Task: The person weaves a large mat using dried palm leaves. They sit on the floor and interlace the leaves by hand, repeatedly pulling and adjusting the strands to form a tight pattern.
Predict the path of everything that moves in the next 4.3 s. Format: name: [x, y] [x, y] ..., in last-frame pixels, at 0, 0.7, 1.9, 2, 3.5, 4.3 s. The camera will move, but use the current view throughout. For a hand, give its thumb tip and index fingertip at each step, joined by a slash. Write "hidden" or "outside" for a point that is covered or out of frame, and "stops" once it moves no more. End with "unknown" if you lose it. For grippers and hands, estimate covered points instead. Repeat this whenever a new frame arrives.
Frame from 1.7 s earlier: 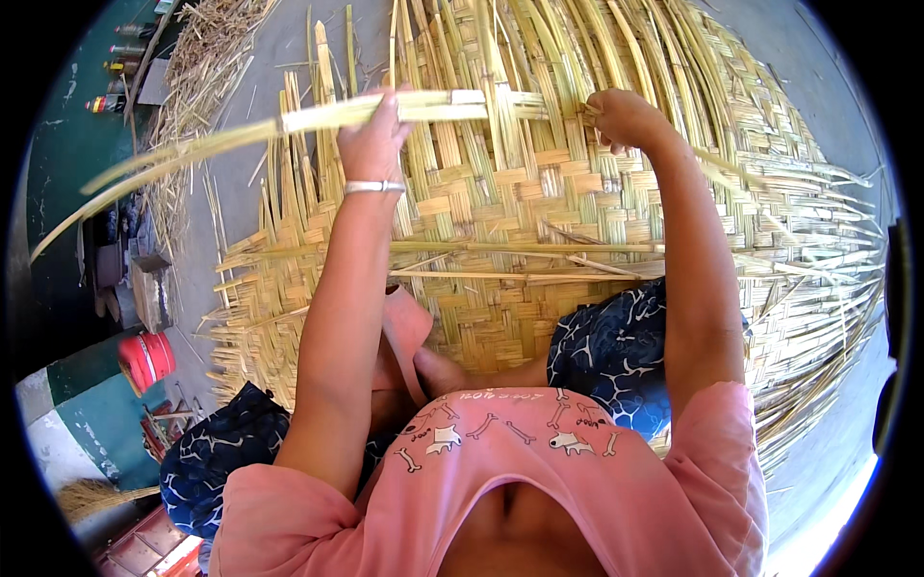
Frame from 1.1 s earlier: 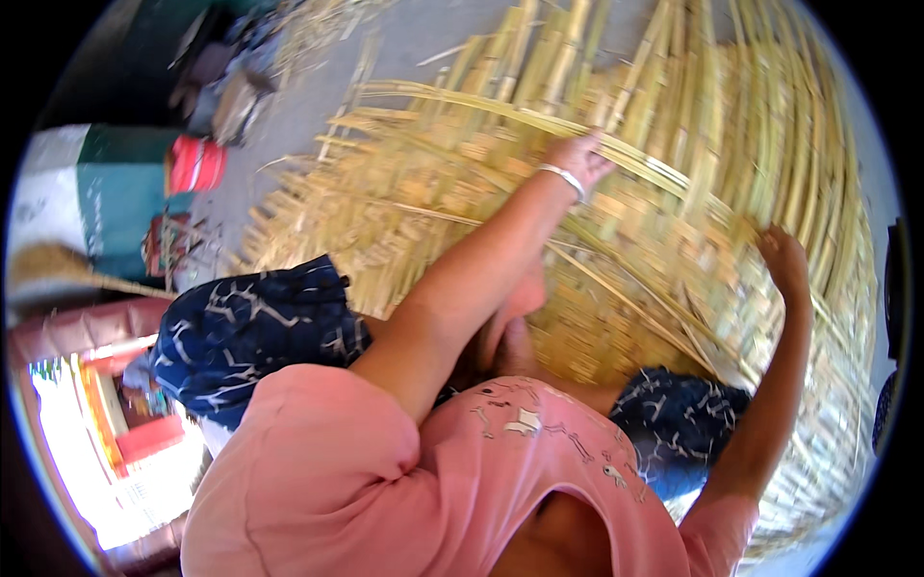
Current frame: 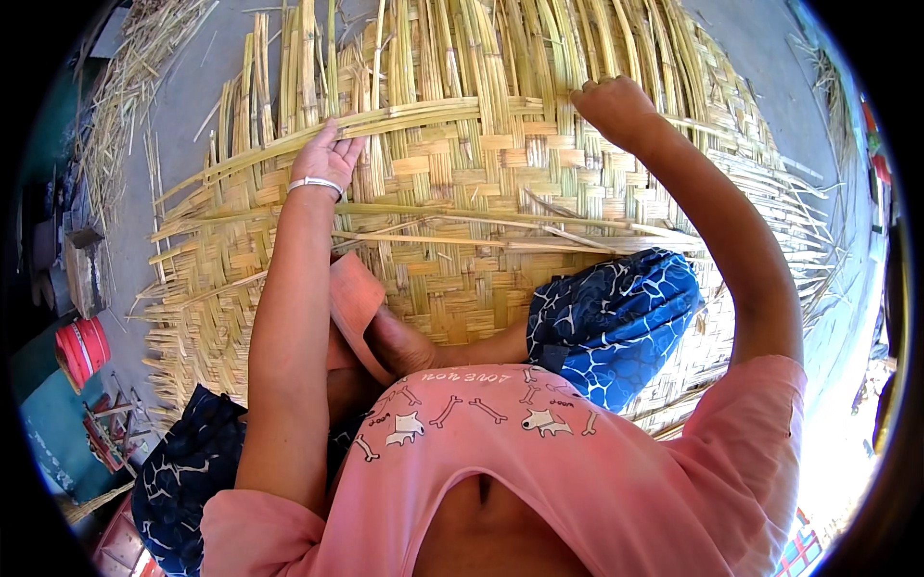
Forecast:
long bunch of flat reed strips: [346, 127] [344, 129] [312, 97] [317, 91] [500, 7] hidden
long bunch of flat reed strips: hidden hidden hidden hidden [411, 15] outside
left hand: [332, 119]/[337, 117] [333, 121]/[335, 119] [355, 101]/[364, 89] [363, 101]/[369, 89] [434, 50]/[427, 53] [426, 48]/[432, 58]
right hand: [601, 105]/[589, 99] [579, 97]/[589, 100] [456, 113]/[466, 109] [455, 112]/[467, 110] [477, 101]/[488, 111] [471, 103]/[481, 104]

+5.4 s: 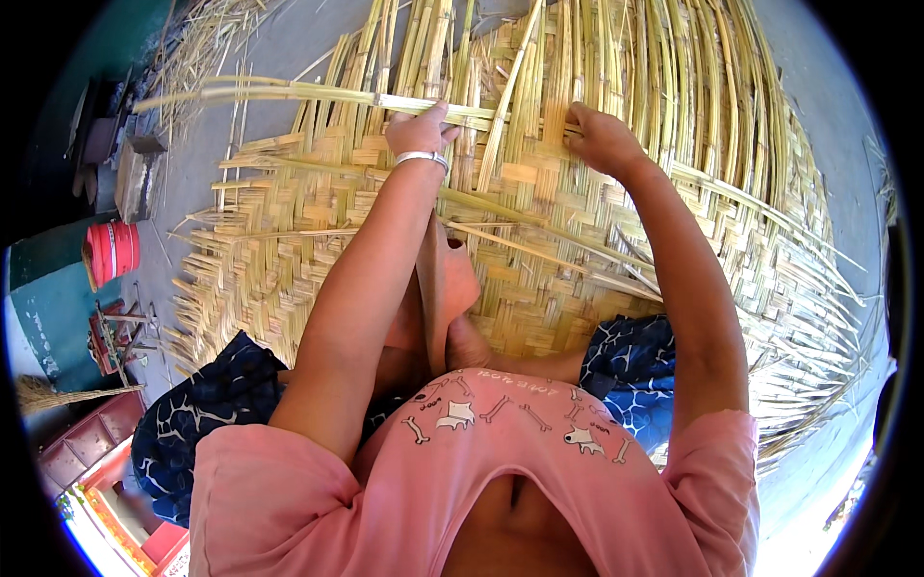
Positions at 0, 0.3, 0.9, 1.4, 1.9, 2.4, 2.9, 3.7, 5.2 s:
long bunch of flat reed strips: [375, 100] [384, 124] [282, 75] [322, 114] [448, 34] [465, 44] [465, 40] [466, 28] hidden
short bunch of flat reed strips: hidden hidden hidden hidden [413, 34] [436, 44] [439, 35] [437, 5] [340, 115]
left hand: [441, 102]/[434, 102] [435, 111]/[432, 115] [276, 67]/[294, 67] [284, 109]/[304, 108] [453, 82]/[437, 81] [462, 101]/[442, 93] [459, 97]/[448, 94] [452, 91]/[457, 89] [344, 103]/[334, 94]
right hand: [572, 139]/[573, 120] [581, 146]/[577, 129] [557, 131]/[550, 128] [455, 129]/[466, 120] [471, 98]/[483, 103] [470, 94]/[481, 102] [466, 94]/[480, 103] [470, 102]/[479, 104] [477, 124]/[474, 122]

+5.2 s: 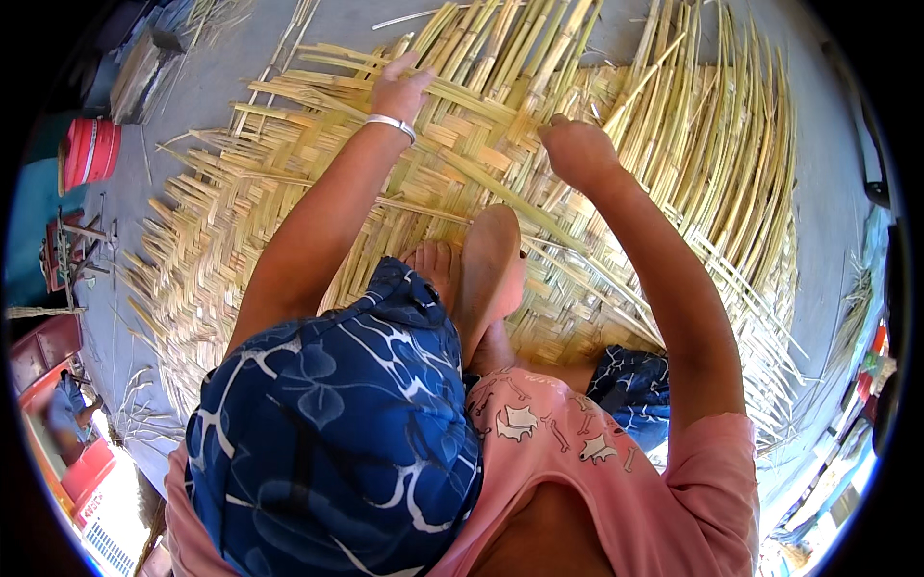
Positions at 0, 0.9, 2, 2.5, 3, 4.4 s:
short bunch of flat reed strips: [419, 79] [471, 48] [434, 46] [414, 41] [409, 33] [366, 61]
left hand: [432, 70]/[419, 55] [460, 41]/[465, 50] [442, 43]/[448, 35] [415, 40]/[418, 46] [440, 44]/[436, 44] [372, 65]/[386, 60]
right hand: [557, 146]/[553, 142] [496, 102]/[503, 102] [491, 105]/[495, 99] [499, 104]/[498, 104] [503, 99]/[502, 101] [428, 91]/[437, 84]

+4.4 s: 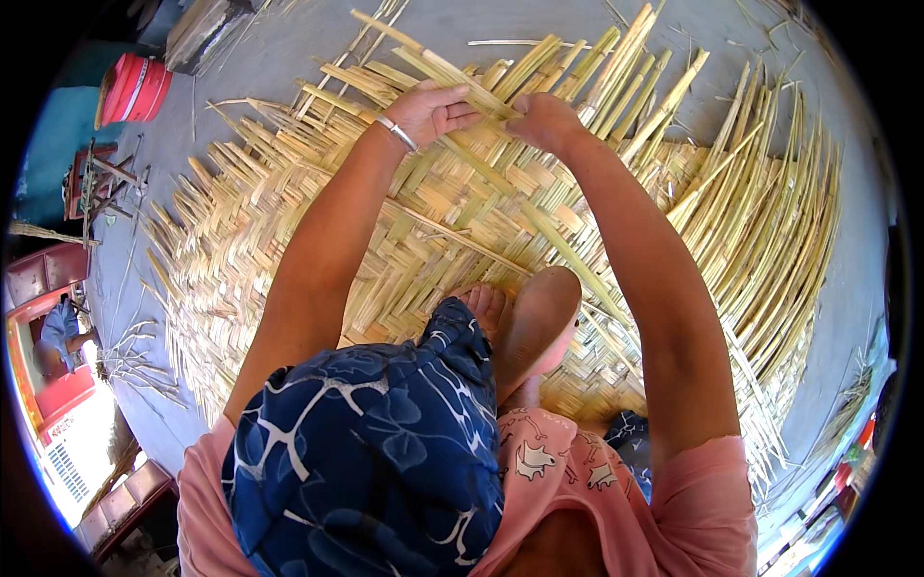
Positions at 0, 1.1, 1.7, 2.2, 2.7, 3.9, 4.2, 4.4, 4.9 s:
short bunch of flat reed strips: [455, 78] [569, 76] [571, 74] [572, 73] hidden hidden hidden hidden hidden
left hand: [462, 86]/[476, 83] [516, 97]/[518, 92] [521, 103]/[514, 90] [510, 97]/[517, 90] [486, 76]/[491, 72] [488, 137]/[492, 124] [493, 137]/[497, 126] [493, 133]/[497, 121] [514, 153]/[519, 122]
right hand: [512, 127]/[521, 120] [532, 114]/[532, 120] [530, 112]/[533, 118] [527, 118]/[531, 123] [522, 123]/[521, 121] [511, 148]/[533, 123] [510, 144]/[535, 118] [527, 153]/[543, 127] [550, 194]/[560, 164]

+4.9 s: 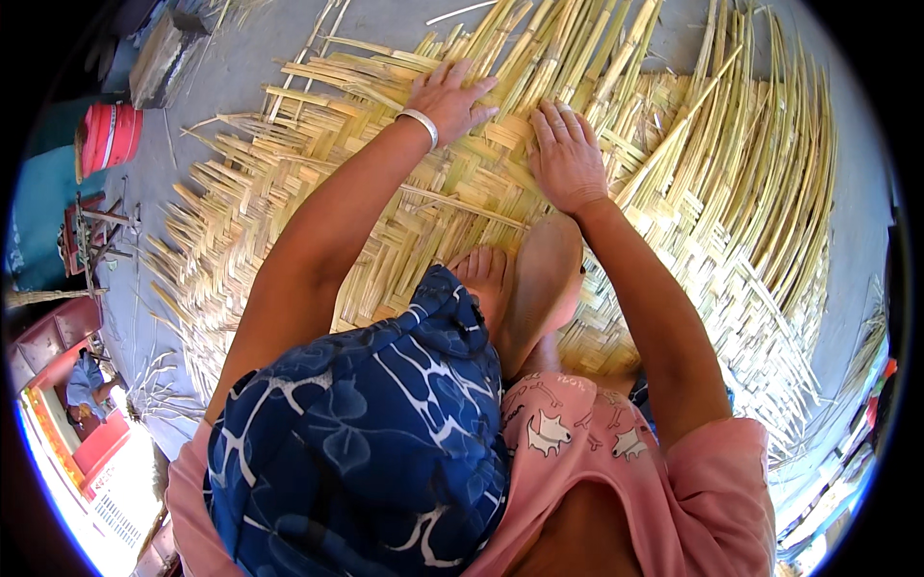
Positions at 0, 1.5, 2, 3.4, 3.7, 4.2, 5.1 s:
loose pale reed strip: [469, 208] [620, 256] [646, 270] [667, 283] [673, 291] [679, 283] [677, 249]
left hand: [491, 109]/[491, 77] [434, 177]/[445, 166] [515, 200]/[521, 183] [611, 306]/[601, 297] [611, 300]/[601, 289] [624, 304]/[612, 296] [636, 286]/[628, 288]
right hand: [535, 143]/[539, 111] [652, 310]/[656, 304] [726, 330]/[755, 318] [647, 293]/[644, 288] [630, 289]/[628, 286] [668, 285]/[661, 279] [652, 267]/[645, 267]

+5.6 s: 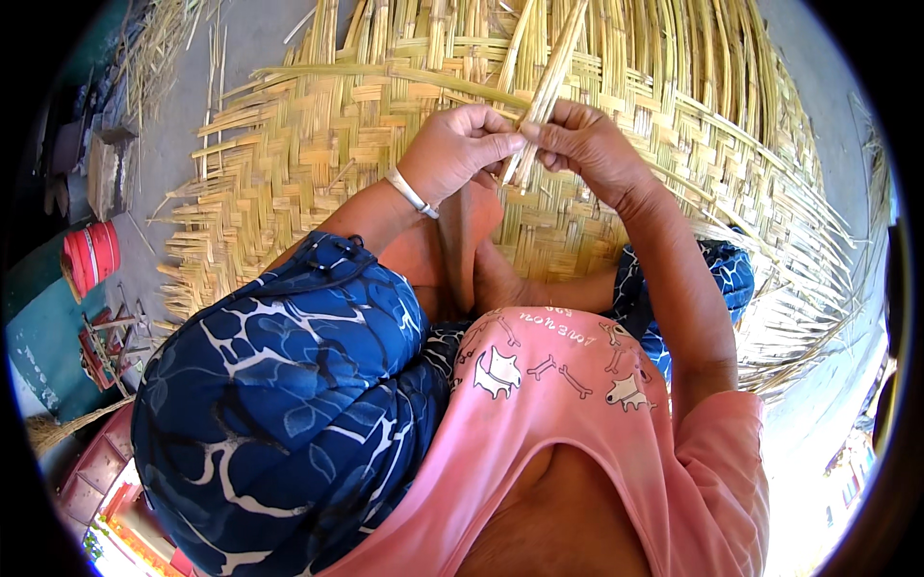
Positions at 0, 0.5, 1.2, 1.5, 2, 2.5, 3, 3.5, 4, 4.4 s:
loose pale reed strip: [550, 87] [570, 38] [561, 28] [543, 29] [559, 39] [576, 21] [418, 16] [339, 67] [317, 69] [322, 66]
left hand: [521, 140]/[515, 144] [539, 141]/[528, 147] [504, 49]/[489, 44] [502, 55]/[484, 48] [492, 115]/[498, 101] [497, 83]/[498, 94] [380, 104]/[388, 113] [322, 155]/[332, 156] [311, 163]/[312, 168] [310, 160]/[317, 171]
right hand: [529, 123]/[526, 129] [538, 99]/[539, 102] [527, 63]/[533, 71] [511, 69]/[522, 79] [524, 66]/[524, 70] [525, 58]/[525, 66] [390, 72]/[389, 75] [335, 106]/[334, 103] [312, 118]/[316, 117] [310, 135]/[312, 132]

